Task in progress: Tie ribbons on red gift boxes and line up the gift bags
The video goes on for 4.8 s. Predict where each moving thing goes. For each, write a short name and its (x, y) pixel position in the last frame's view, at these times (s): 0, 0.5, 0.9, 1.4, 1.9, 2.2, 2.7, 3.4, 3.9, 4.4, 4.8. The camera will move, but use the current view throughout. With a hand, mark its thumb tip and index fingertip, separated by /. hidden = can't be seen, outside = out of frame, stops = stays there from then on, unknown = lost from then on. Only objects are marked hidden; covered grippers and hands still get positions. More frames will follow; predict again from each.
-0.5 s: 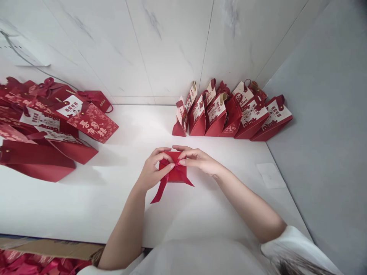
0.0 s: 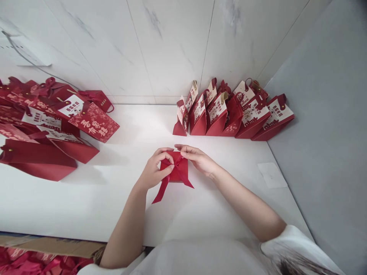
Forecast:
small red gift box with ribbon bow: (175, 166) (176, 167) (177, 167) (177, 162) (177, 160) (178, 160) (178, 160) (180, 160) (179, 160) (179, 161) (181, 163)
left hand: (172, 165)/(172, 166) (171, 162)/(172, 165) (170, 162)/(171, 161) (170, 159)/(165, 164) (169, 157)/(167, 155) (174, 160)/(178, 155) (172, 159)/(176, 156) (172, 160)/(176, 158) (172, 160)/(173, 152) (172, 160)/(175, 156) (173, 161)/(179, 161)
right hand: (181, 153)/(183, 159) (182, 153)/(184, 159) (185, 153)/(185, 155) (169, 177)/(181, 185) (189, 156)/(192, 155) (186, 164)/(187, 165) (184, 160)/(181, 159) (186, 168)/(183, 166) (189, 182)/(195, 183) (194, 149)/(191, 153) (184, 157)/(183, 155)

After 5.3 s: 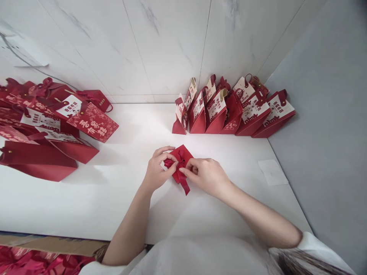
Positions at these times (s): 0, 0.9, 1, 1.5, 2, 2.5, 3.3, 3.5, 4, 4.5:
small red gift box with ribbon bow: (181, 163) (181, 162) (181, 162) (181, 163) (181, 164) (181, 165) (178, 156) (177, 156) stops
left hand: (175, 163)/(177, 163) (175, 163)/(176, 163) (175, 163)/(176, 163) (175, 162)/(178, 161) (176, 164)/(179, 164) (176, 164)/(178, 164) (167, 157)/(165, 153) (170, 155)/(167, 146) (175, 156)/(174, 155) (173, 156)/(173, 156)
right hand: (183, 169)/(190, 175) (184, 179)/(186, 182) (184, 180)/(186, 182) (187, 156)/(190, 155) (186, 154)/(187, 157) (192, 155)/(188, 155) (184, 167)/(183, 143) (183, 167)/(177, 148) (182, 165)/(177, 150) (181, 169)/(178, 147)

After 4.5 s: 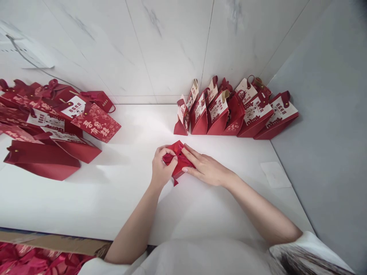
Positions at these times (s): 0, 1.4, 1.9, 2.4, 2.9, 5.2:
small red gift box with ribbon bow: (178, 159) (174, 163) (178, 170) (181, 166) (181, 166) (187, 155)
left hand: (174, 157)/(174, 157) (163, 151)/(162, 159) (172, 156)/(169, 165) (171, 156)/(167, 166) (174, 155)/(170, 151) (179, 168)/(173, 142)
right hand: (183, 169)/(180, 148) (187, 156)/(186, 163) (186, 159)/(191, 166) (190, 156)/(197, 162) (191, 153)/(190, 161) (191, 169)/(192, 137)

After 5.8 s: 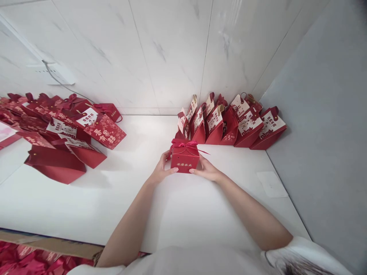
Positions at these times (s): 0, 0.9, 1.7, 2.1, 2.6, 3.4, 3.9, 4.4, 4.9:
small red gift box with ribbon bow: (185, 157) (185, 155) (180, 152) (179, 157) (179, 157) (169, 150) (162, 146) (184, 176) (165, 167)
left hand: (177, 169)/(173, 151) (175, 162)/(172, 147) (179, 167)/(172, 147) (170, 158)/(173, 153) (171, 159)/(174, 153) (162, 154)/(167, 150) (146, 151)/(168, 149) (172, 190)/(181, 163) (162, 186)/(157, 164)
right hand: (189, 170)/(187, 150) (192, 163)/(188, 151) (192, 163)/(193, 149) (189, 170)/(189, 147) (189, 170)/(189, 147) (194, 163)/(199, 150) (199, 157)/(200, 146) (202, 153)/(202, 147) (202, 153)/(201, 148)

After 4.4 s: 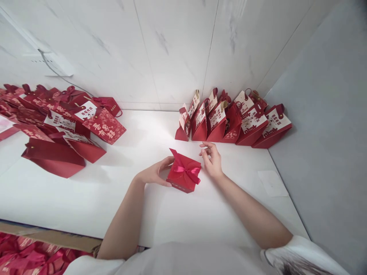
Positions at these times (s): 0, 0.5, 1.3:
small red gift box with ribbon bow: (184, 173) (165, 163) (150, 156)
left hand: (171, 187)/(181, 160) (161, 182)/(156, 160) (174, 146)/(165, 141)

